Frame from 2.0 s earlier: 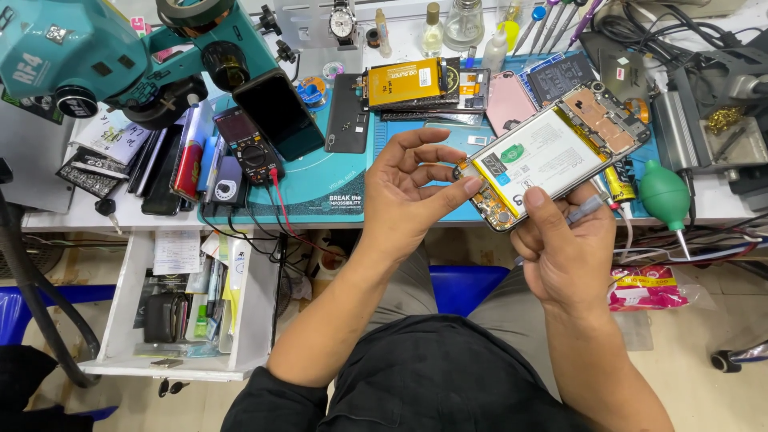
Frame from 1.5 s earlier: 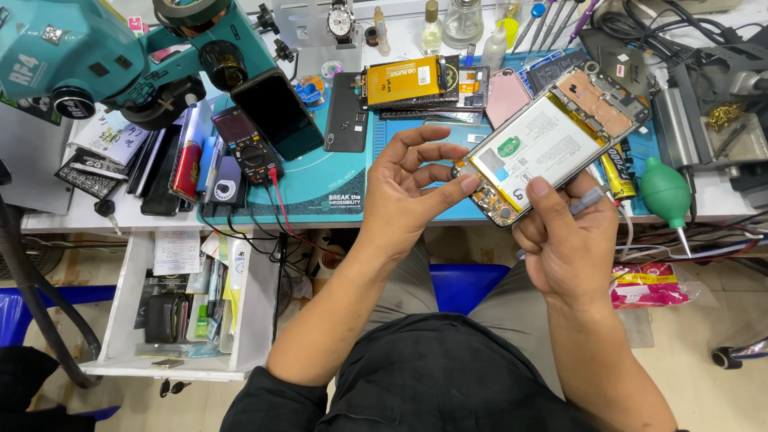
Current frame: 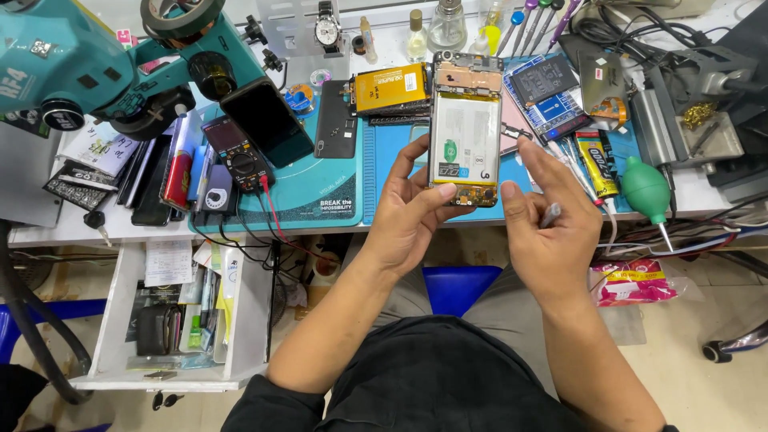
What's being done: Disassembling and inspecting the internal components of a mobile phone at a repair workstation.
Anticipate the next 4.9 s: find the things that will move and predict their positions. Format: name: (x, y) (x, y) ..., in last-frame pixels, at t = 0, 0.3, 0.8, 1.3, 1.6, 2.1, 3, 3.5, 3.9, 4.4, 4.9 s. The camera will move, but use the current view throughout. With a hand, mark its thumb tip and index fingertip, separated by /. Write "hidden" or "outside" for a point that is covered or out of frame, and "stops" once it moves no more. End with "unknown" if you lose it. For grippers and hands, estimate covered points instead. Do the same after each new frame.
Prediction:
opened phone with white battery: (466, 130) (449, 132) (445, 134) (445, 140) (448, 138) (443, 140) (427, 139) (358, 128) (334, 125) (316, 139) (308, 141)
gray charging cable: (551, 215) (515, 227) (523, 225) (520, 226) (519, 220) (519, 216) (510, 197) (467, 188) (453, 192) (463, 185) (462, 184)
left hand: (453, 191)/(438, 142) (458, 189)/(431, 133) (467, 197)/(422, 134) (436, 177)/(421, 138) (432, 170)/(425, 137) (432, 168)/(420, 134) (437, 173)/(408, 144) (399, 146)/(349, 132) (387, 124)/(319, 111) (358, 126)/(302, 135) (353, 127)/(300, 132)
right hand: (511, 181)/(521, 148) (477, 193)/(476, 177) (481, 199)/(472, 188) (472, 200)/(469, 193) (474, 193)/(471, 191) (473, 186)/(470, 186) (468, 173)/(464, 173) (446, 175)/(437, 163) (434, 187)/(426, 171) (445, 191)/(439, 178) (444, 191)/(439, 179)

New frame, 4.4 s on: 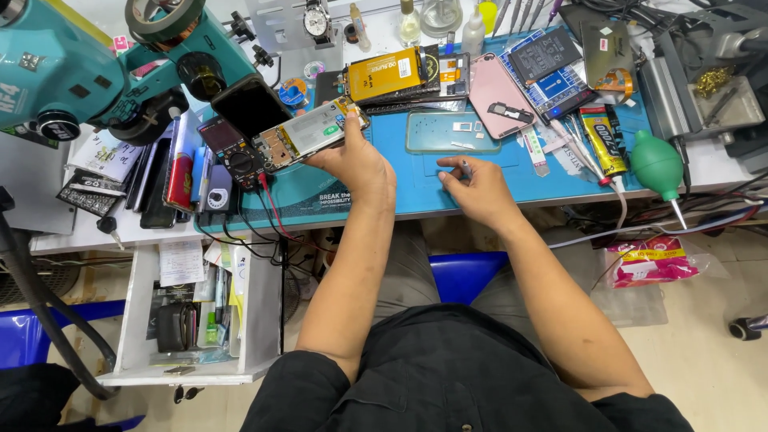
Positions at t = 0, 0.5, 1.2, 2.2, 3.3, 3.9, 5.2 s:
opened phone with white battery: (310, 132) (302, 135) (346, 107) (365, 112) (369, 131) (366, 137) (429, 180)
gray charging cable: (463, 170) (463, 169) (463, 168) (465, 169) (562, 286) (587, 286) (501, 256)
left hand: (352, 116)/(296, 129) (346, 118)/(293, 126) (390, 110)/(342, 74) (434, 141)/(368, 79) (407, 147)/(378, 114) (410, 151)/(388, 123) (361, 194)/(417, 171)
right hand: (445, 177)/(439, 165) (445, 178)/(439, 165) (442, 175)/(436, 166) (444, 176)/(437, 164) (474, 284)/(477, 282) (495, 277)/(503, 263) (494, 176)/(485, 180)

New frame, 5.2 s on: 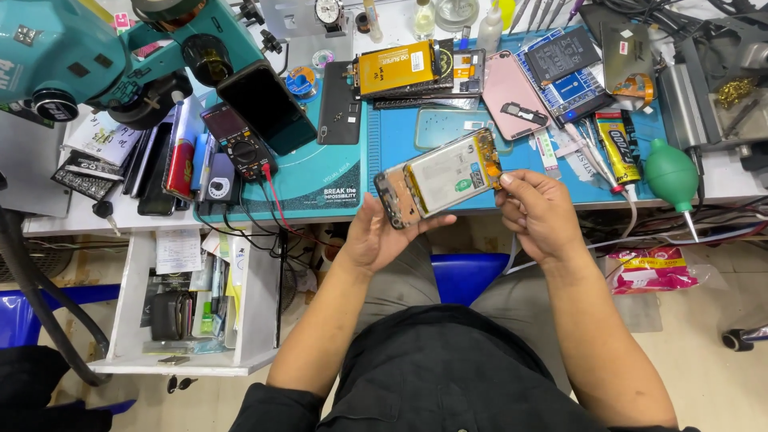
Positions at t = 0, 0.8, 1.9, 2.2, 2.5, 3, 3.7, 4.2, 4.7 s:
opened phone with white battery: (439, 178) (428, 198) (426, 177) (427, 178) (425, 177) (428, 182) stops
thin metal tweezers: hidden hidden (599, 154) (549, 161) (480, 148) (483, 156) (508, 152) (506, 150) hidden
left hand: (371, 190)/(430, 168) (425, 203)/(422, 188) (445, 216)/(437, 149) (443, 209)/(439, 153) (440, 205)/(440, 157) (445, 171)/(444, 145) (472, 42)/(451, 35) (475, 35)/(454, 41) (474, 31)/(458, 35)
right hand: (506, 177)/(496, 181) (487, 184)/(481, 190) (608, 168)/(617, 159) (547, 160)/(548, 156) (486, 156)/(488, 154) (496, 160)/(492, 159) (513, 155)/(508, 151) (512, 153)/(508, 151) (487, 122)/(491, 95)

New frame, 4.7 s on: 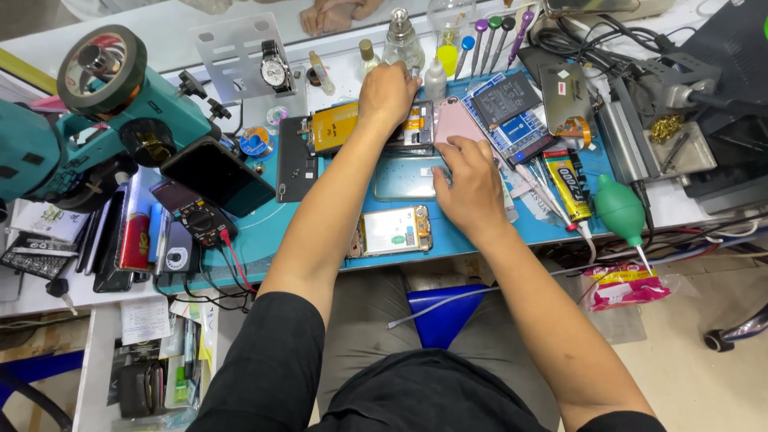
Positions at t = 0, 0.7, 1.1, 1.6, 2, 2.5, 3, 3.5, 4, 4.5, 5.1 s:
blue-handled tool: hidden (413, 97) (410, 86) (406, 81) (391, 71) (440, 184) (501, 213) (500, 212) (504, 207) (506, 203) (508, 216)
small white squeeze bottle: (436, 80) (436, 80) (436, 80) (436, 80) (436, 80) (436, 80) (436, 80) (436, 80) (436, 80) (431, 80) (418, 142)
left hand: (417, 82)/(403, 85) (412, 67)/(402, 70) (410, 57)/(397, 60) (403, 56)/(392, 57) (388, 58)/(380, 54) (446, 189)/(452, 181) (343, 172)/(341, 151) (348, 167)/(341, 135) (404, 208)/(415, 195) (446, 88)/(420, 65) (424, 151)/(423, 118)
right hand: (435, 171)/(436, 146) (418, 158)/(415, 130) (419, 156)/(415, 131) (420, 155)/(415, 133) (421, 151)/(413, 131) (425, 167)/(422, 163) (478, 202)/(477, 197) (476, 200)/(477, 194) (479, 198)/(480, 188) (498, 194)/(489, 207) (524, 216)/(503, 200)

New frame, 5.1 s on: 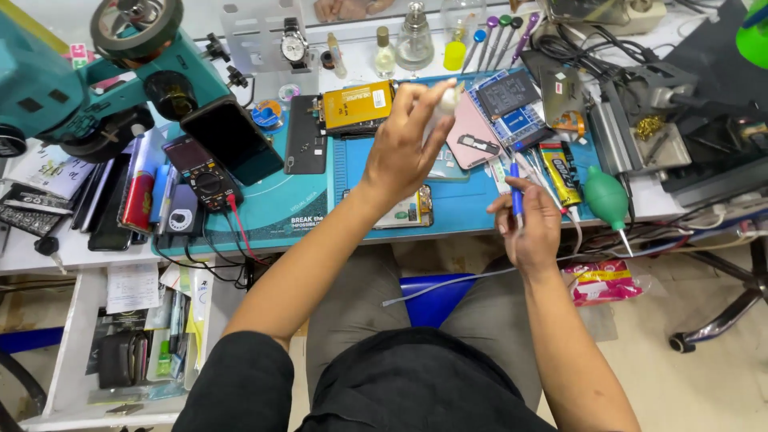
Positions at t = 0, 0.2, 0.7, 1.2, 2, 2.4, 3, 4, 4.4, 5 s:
blue-handled tool: (516, 192) (547, 203) (529, 205) (528, 203) (523, 201) (513, 203) (509, 202) (522, 190) (524, 184) (493, 207)
small white squeeze bottle: (442, 110) (448, 197) (444, 221) (447, 219) (447, 223) (428, 239) (280, 192) (443, 37) (437, 53) (437, 53)
left hand: (451, 116)/(452, 85) (459, 205)/(459, 169) (447, 232)/(440, 207) (449, 229)/(442, 207) (450, 233)/(443, 210) (443, 251)/(428, 223) (297, 190)/(272, 179) (451, 52)/(438, 26) (415, 191)/(417, 146) (382, 231)/(385, 173)
right hand: (531, 192)/(511, 176) (537, 203)/(535, 188) (532, 191)/(511, 202) (530, 188)/(509, 201) (525, 186)/(507, 199) (526, 185)/(509, 197) (521, 184)/(507, 197) (523, 180)/(508, 197) (528, 171)/(514, 180) (489, 186)/(493, 208)

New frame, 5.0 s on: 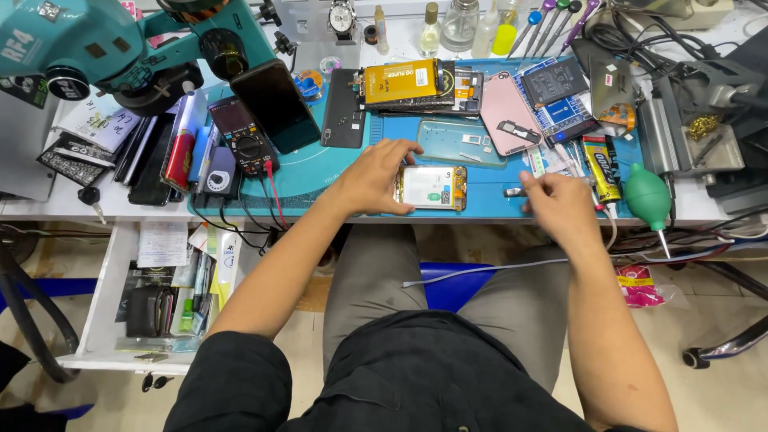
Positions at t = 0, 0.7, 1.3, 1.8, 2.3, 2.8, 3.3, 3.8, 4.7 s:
opened phone with white battery: (425, 187) (439, 162) (417, 131) (421, 134) (430, 141) (430, 141) (440, 150) (429, 150) (424, 152)
blue-handled tool: (534, 190) (554, 188) (580, 185) stops
left hand: (411, 210)/(420, 152) (381, 145)/(407, 93) (411, 128)/(401, 117) (402, 129)/(414, 120) (402, 134)/(428, 120) (397, 137)/(426, 119) (407, 145)/(442, 126) (396, 147)/(433, 121) (393, 149)/(429, 126)
right hand: (523, 173)/(525, 197) (485, 143)/(478, 151) (547, 107)/(489, 117) (555, 116)/(485, 120) (562, 123)/(465, 132) (557, 121)/(469, 145) (536, 117)/(454, 142) (740, 122)/(623, 94) (462, 160)/(463, 167)

